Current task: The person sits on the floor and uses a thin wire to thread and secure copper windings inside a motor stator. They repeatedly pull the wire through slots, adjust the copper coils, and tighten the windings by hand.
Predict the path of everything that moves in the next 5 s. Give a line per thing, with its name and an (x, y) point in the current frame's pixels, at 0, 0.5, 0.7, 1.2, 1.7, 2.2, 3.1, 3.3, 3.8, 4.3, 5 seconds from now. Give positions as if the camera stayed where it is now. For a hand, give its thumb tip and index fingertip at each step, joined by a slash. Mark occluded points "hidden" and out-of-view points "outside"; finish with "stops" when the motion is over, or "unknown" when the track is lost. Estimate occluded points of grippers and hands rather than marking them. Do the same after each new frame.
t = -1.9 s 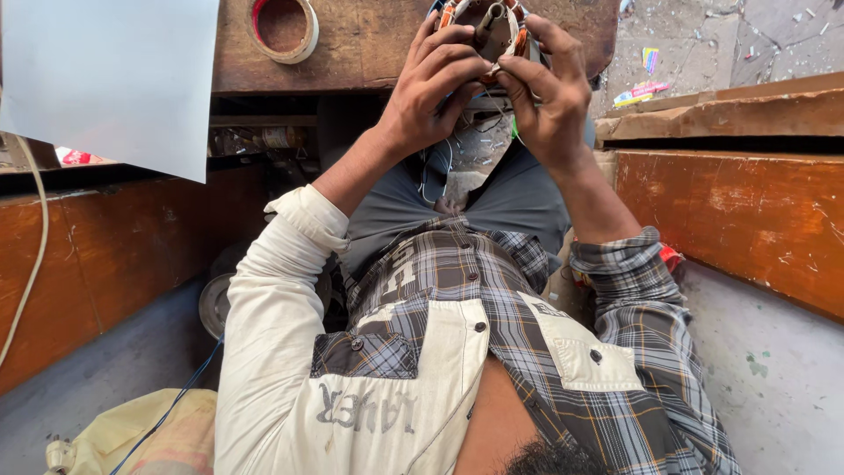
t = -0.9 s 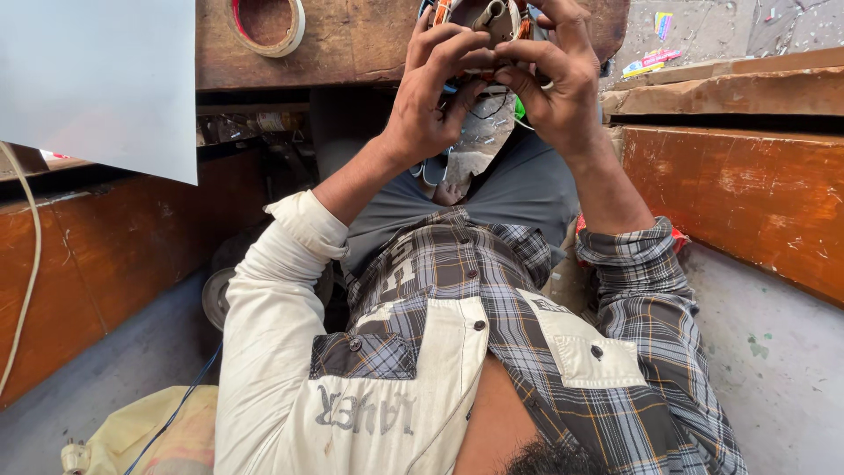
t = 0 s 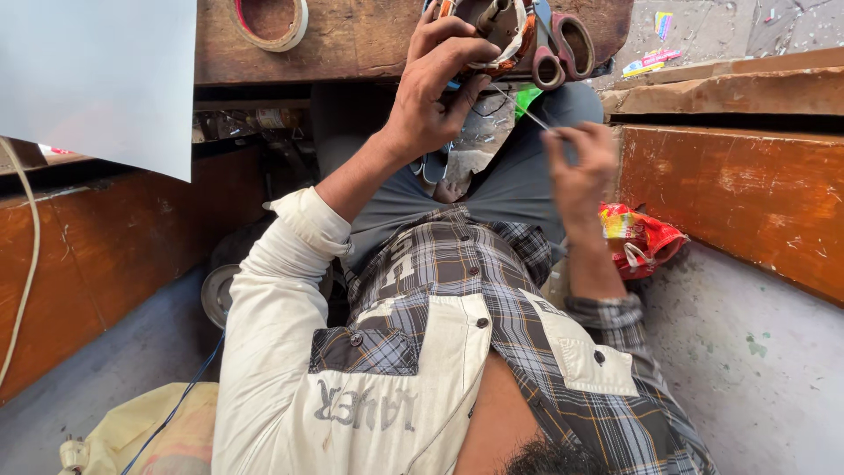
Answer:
motor stator with copper windings: (485, 26) (485, 26) (483, 26) (486, 25) (494, 33) (495, 37) (499, 41) (498, 42) stops
thin white binding thread: (533, 116) (610, 110) (643, 110) (519, 58) (541, 113) (563, 37) (548, 52) (549, 50) (518, 134) (511, 89) (526, 85)
left hand: (482, 80)/(491, 54) (478, 73)/(494, 23) (480, 71)/(497, 23) (481, 81)/(512, 63) (497, 84)/(482, 29) (498, 85)/(468, 17) (495, 87)/(457, 16) (498, 87)/(455, 17) (494, 85)/(455, 14) (489, 80)/(458, 10) (485, 77)/(466, 17)
right hand: (547, 134)/(556, 132) (734, 144)/(746, 136) (807, 142)/(822, 131) (528, 53)/(529, 34) outside/(594, 5) outside/(593, 20) (560, 4)/(550, 22) (553, 6)/(546, 23) (557, 65)/(557, 45) (517, 97)/(529, 94) (516, 113)/(528, 102)

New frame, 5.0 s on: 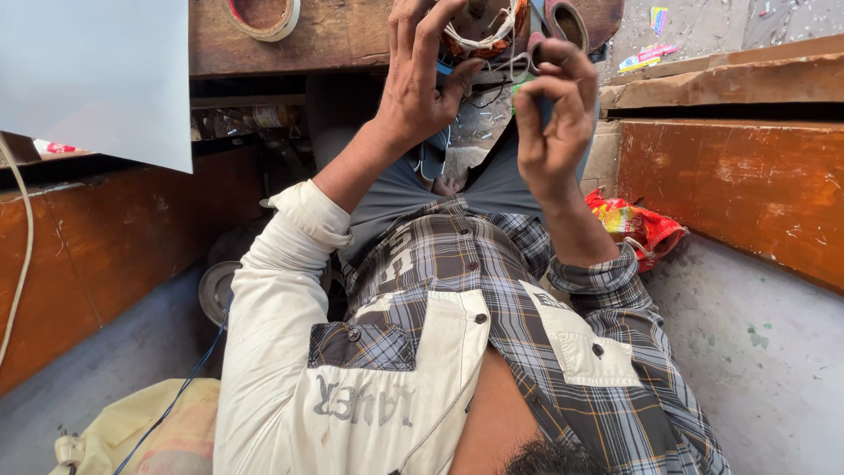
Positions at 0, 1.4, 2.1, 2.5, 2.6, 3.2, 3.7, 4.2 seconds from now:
thin white binding thread: (514, 69) (515, 70) (521, 55) (520, 54) (517, 53) (502, 50) (516, 76) (518, 47)
left hand: (474, 62)/outside (475, 73)/(493, 52) (485, 74)/(491, 55) (485, 74)/(492, 54) (488, 75)/(492, 56) (474, 73)/(483, 38) (490, 67)/(497, 35) (482, 72)/(489, 10)
right hand: (504, 97)/(516, 85) (536, 61)/(528, 56) (505, 59)/(514, 63) (504, 62)/(514, 63) (501, 61)/(510, 60) (487, 58)/(499, 53) (502, 77)/(509, 62) (502, 50)/(517, 53)

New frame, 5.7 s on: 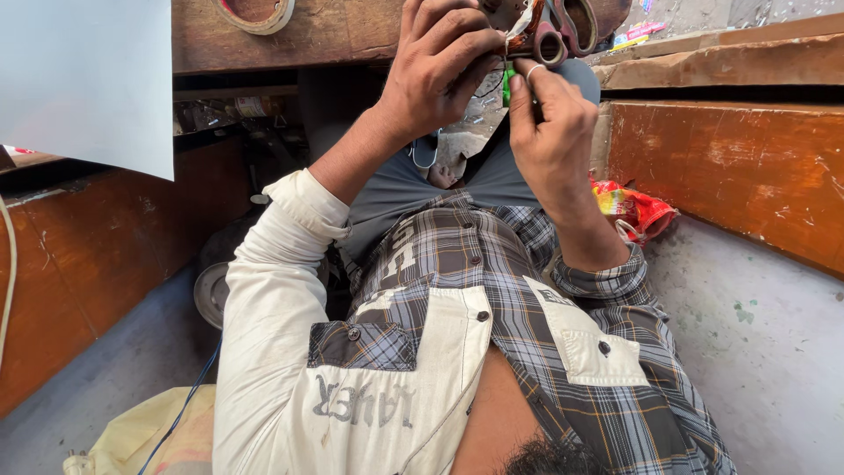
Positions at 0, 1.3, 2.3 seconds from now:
thin white binding thread: (527, 71) (532, 72) (548, 100)
right hand: (515, 75)/(519, 68) (583, 92)/(586, 88) (576, 21)/(568, 11)

